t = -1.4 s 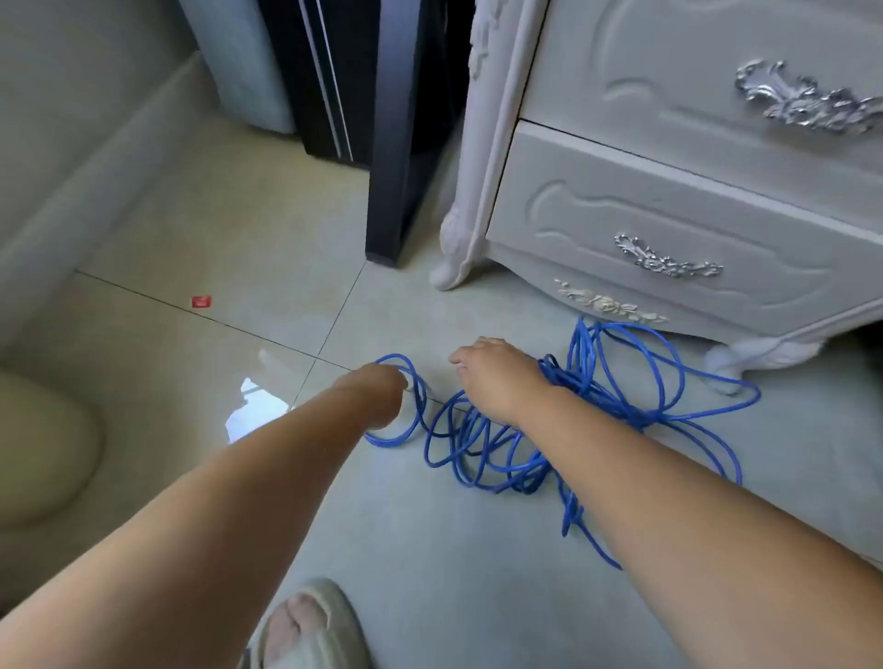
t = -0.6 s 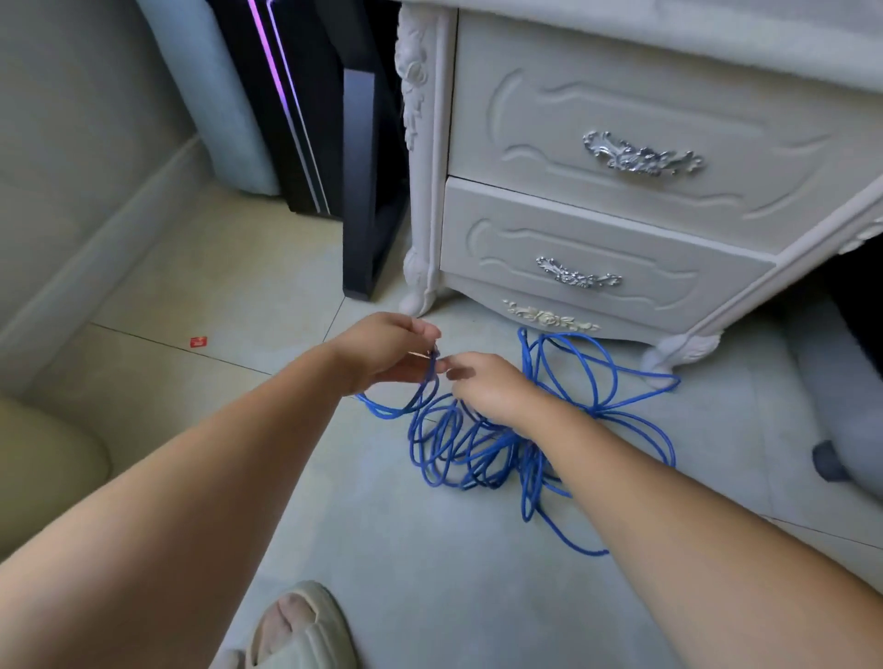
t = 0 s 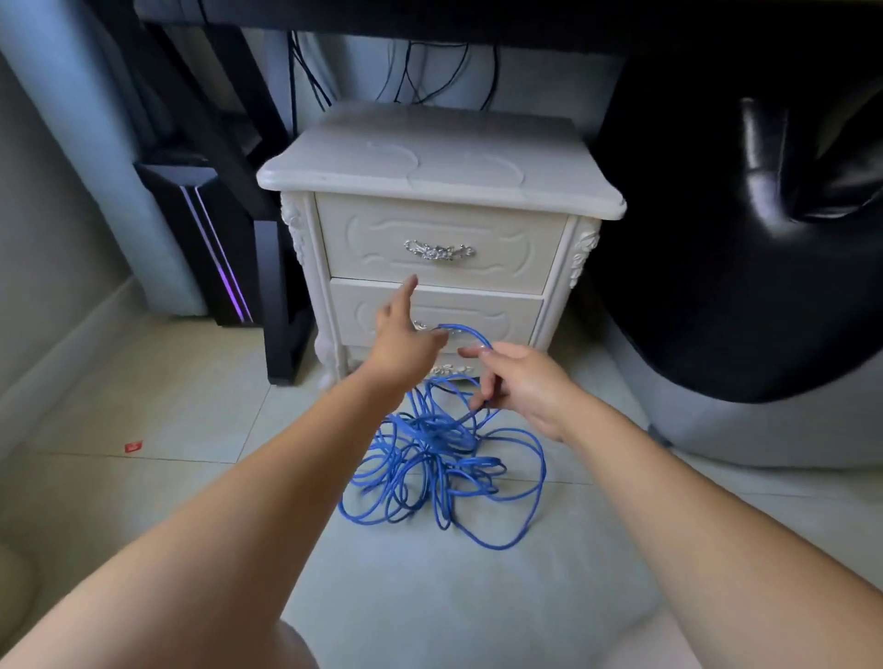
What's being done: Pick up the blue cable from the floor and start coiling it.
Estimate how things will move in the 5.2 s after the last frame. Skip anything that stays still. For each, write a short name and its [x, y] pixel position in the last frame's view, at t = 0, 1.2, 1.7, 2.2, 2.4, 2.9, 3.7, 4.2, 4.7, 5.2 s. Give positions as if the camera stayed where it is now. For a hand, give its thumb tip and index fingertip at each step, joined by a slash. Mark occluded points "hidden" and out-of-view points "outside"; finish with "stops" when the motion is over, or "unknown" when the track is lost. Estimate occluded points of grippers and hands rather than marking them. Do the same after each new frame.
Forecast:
blue network cable: [435, 444] [476, 460] [471, 454] [475, 459] [478, 459] [475, 453] [471, 454] [471, 448] stops
left hand: [437, 330]/[422, 283] [504, 302]/[504, 335] [448, 299]/[463, 317] [524, 334]/[506, 362] [546, 358]/[511, 376] [496, 290]/[480, 324] [495, 297]/[481, 332] [482, 327]/[512, 326] [484, 287]/[487, 314] [487, 311]/[511, 313]
right hand: [480, 353]/[456, 354] [528, 331]/[530, 349] [502, 360]/[498, 335] [516, 371]/[507, 317] [518, 379]/[509, 306] [527, 351]/[517, 366] [523, 349]/[521, 367] [535, 305]/[527, 330] [531, 301]/[509, 329] [548, 283]/[544, 320]

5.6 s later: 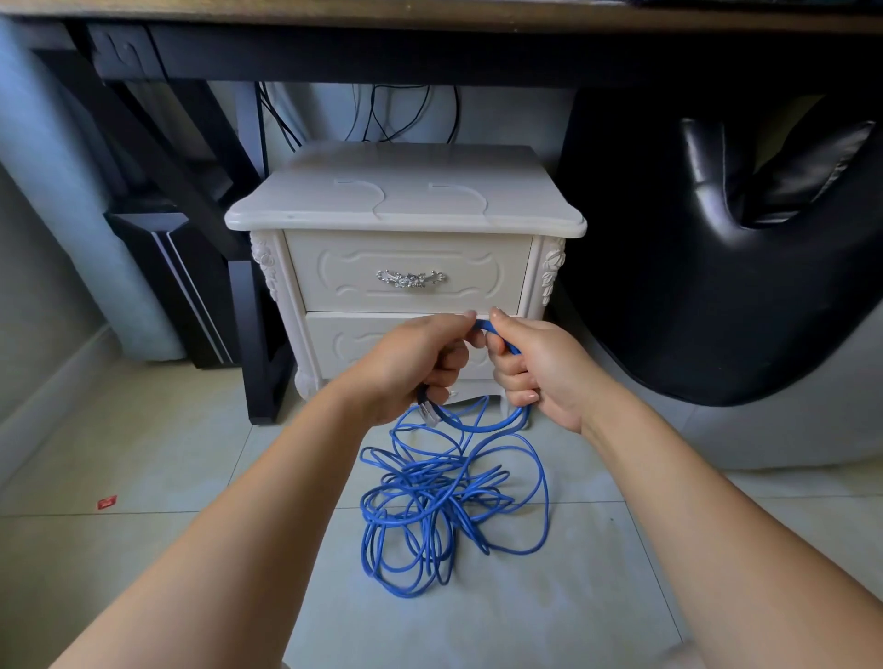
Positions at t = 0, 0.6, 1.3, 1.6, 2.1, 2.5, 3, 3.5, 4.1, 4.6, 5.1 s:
blue network cable: [453, 472] [448, 467] [446, 476] [441, 469] [438, 467] [437, 465] [434, 463] [435, 464] [438, 461] [440, 465] [433, 459]
left hand: [469, 314]/[477, 343] [418, 298]/[426, 316] [456, 306]/[445, 341] [403, 277]/[408, 310] [407, 313]/[428, 330] [426, 292]/[422, 326] [383, 289]/[390, 316] [410, 292]/[411, 321] [412, 318]/[434, 327] [459, 314]/[444, 369] [392, 271]/[394, 320]
right hand: [493, 308]/[500, 344] [501, 311]/[496, 331] [478, 311]/[473, 323] [483, 313]/[468, 343] [480, 311]/[480, 328] [478, 297]/[449, 328] [467, 349]/[445, 328] [479, 326]/[472, 322] [482, 311]/[478, 296] [450, 345]/[454, 329] [474, 313]/[463, 328]

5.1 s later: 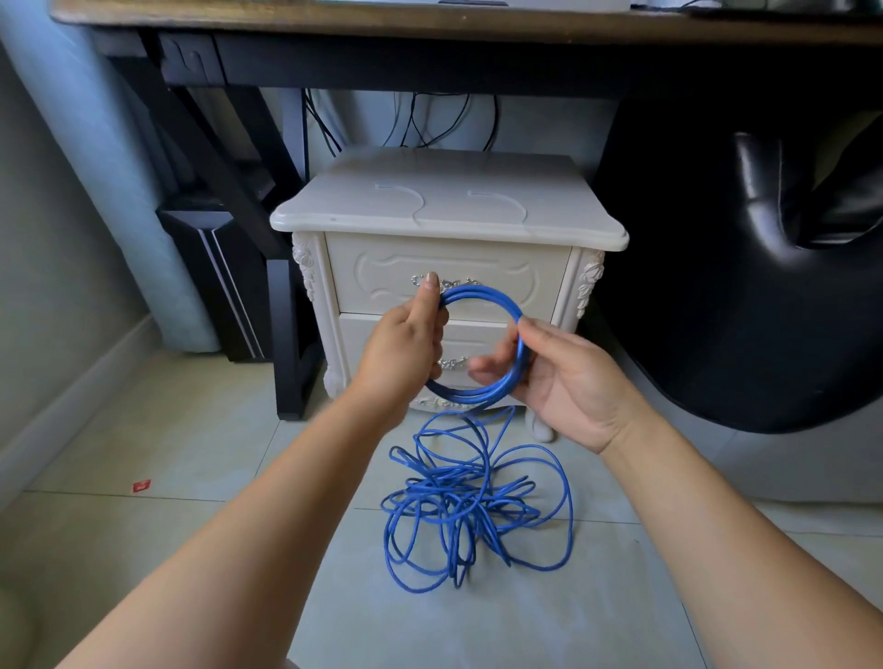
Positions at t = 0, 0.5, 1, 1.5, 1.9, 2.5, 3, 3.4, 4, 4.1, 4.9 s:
left hand: [436, 278]/[436, 327] [492, 317]/[488, 362] [452, 290]/[451, 325] [447, 320]/[465, 338] [496, 314]/[474, 354] [427, 274]/[412, 320] [437, 289]/[438, 328] [491, 319]/[479, 327] [480, 334]/[474, 335] [480, 333]/[472, 337] [455, 300]/[455, 316]
right hand: [517, 324]/[505, 339] [497, 336]/[487, 342] [507, 339]/[489, 367] [515, 313]/[512, 337] [507, 325]/[484, 320] [513, 334]/[495, 345] [515, 319]/[506, 318] [504, 333]/[484, 330] [513, 330]/[503, 338] [514, 329]/[503, 337] [505, 321]/[495, 344]

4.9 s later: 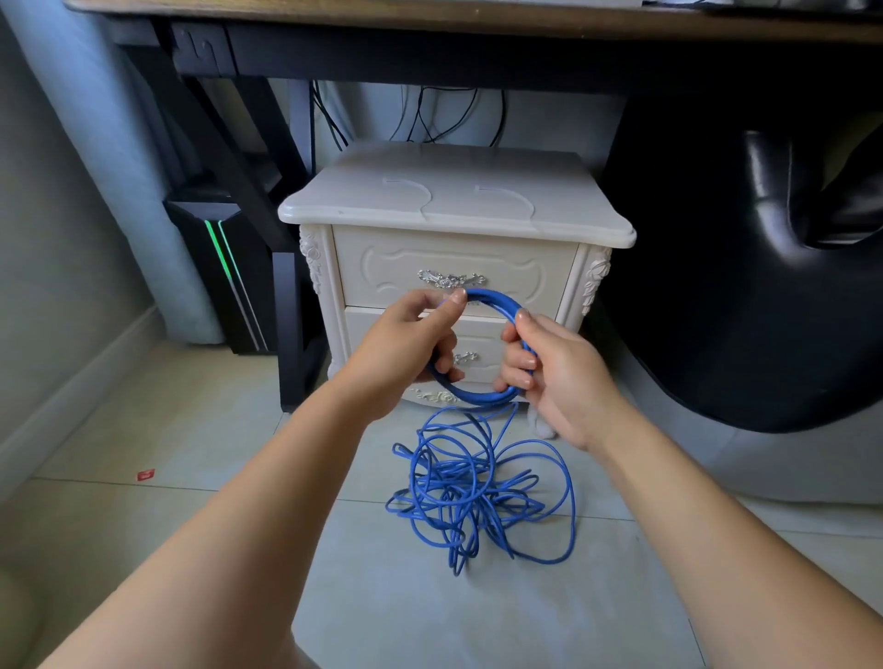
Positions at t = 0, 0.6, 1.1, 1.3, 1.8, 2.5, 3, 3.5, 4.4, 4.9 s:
left hand: [465, 293]/[464, 310] [487, 308]/[471, 349] [462, 306]/[471, 346] [470, 305]/[485, 349] [488, 308]/[484, 340] [452, 284]/[461, 316] [487, 304]/[498, 348] [476, 282]/[468, 323] [452, 287]/[461, 327] [513, 324]/[490, 333]
right hand: [513, 315]/[503, 338] [511, 324]/[494, 340] [538, 311]/[528, 330] [528, 312]/[521, 336] [515, 309]/[505, 319] [529, 311]/[517, 320] [516, 327]/[507, 346] [515, 311]/[484, 343] [533, 322]/[514, 315] [517, 328]/[500, 299]

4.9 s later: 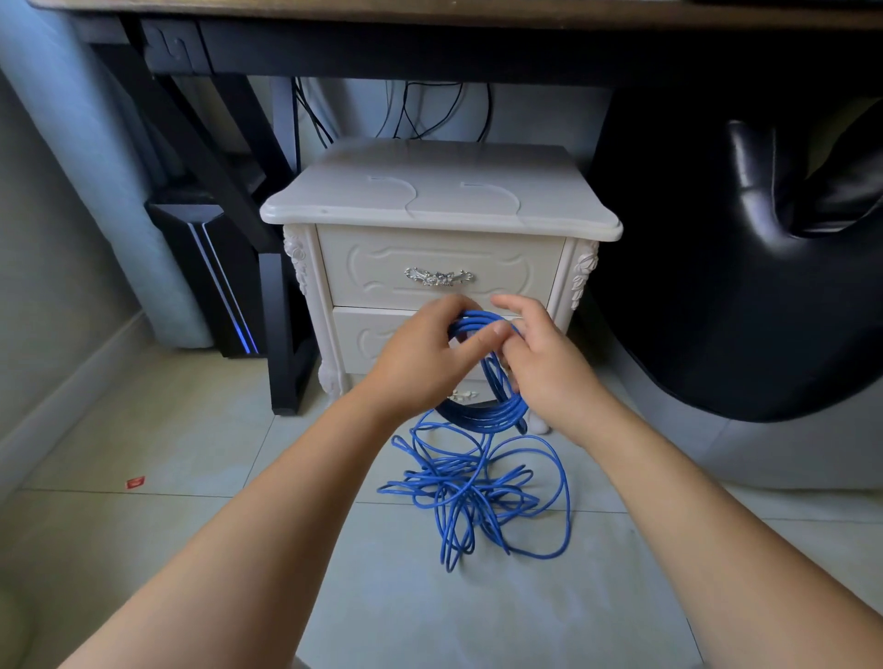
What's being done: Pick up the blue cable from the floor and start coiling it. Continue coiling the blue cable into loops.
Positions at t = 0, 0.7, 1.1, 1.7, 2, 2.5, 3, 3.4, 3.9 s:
left hand: [497, 321]/[475, 331] [454, 283]/[453, 334] [431, 288]/[446, 330] [497, 326]/[491, 355] [478, 303]/[464, 340] [480, 366]/[484, 361] [477, 382]/[473, 378] [433, 315]/[441, 332] [459, 351]/[483, 338]
right hand: [502, 325]/[484, 296] [503, 332]/[482, 335] [505, 335]/[494, 348] [493, 330]/[481, 351] [503, 325]/[486, 348] [557, 307]/[548, 312] [579, 311]/[577, 311] [553, 313]/[540, 328] [512, 342]/[504, 364]

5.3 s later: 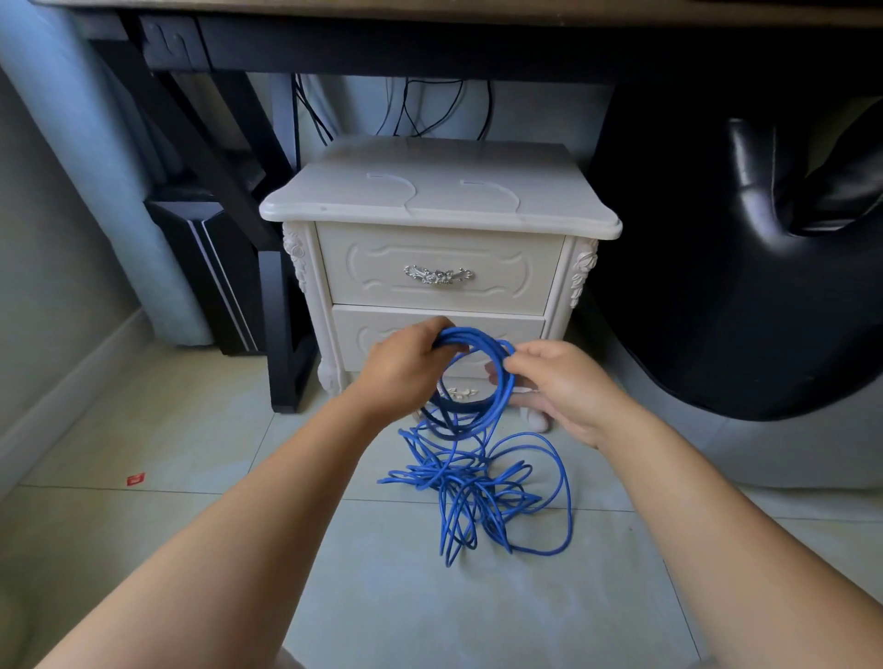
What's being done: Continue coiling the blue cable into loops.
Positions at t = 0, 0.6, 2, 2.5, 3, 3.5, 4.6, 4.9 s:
left hand: [455, 336]/[462, 345] [447, 314]/[462, 323] [450, 279]/[446, 326] [401, 290]/[429, 329] [431, 294]/[453, 326] [452, 290]/[456, 333] [486, 321]/[471, 343] [456, 297]/[462, 325]
right hand: [504, 365]/[489, 366] [516, 288]/[478, 309] [490, 332]/[478, 326] [468, 359]/[458, 330] [503, 332]/[491, 322] [516, 330]/[510, 334] [498, 340]/[496, 322] [521, 306]/[506, 335]

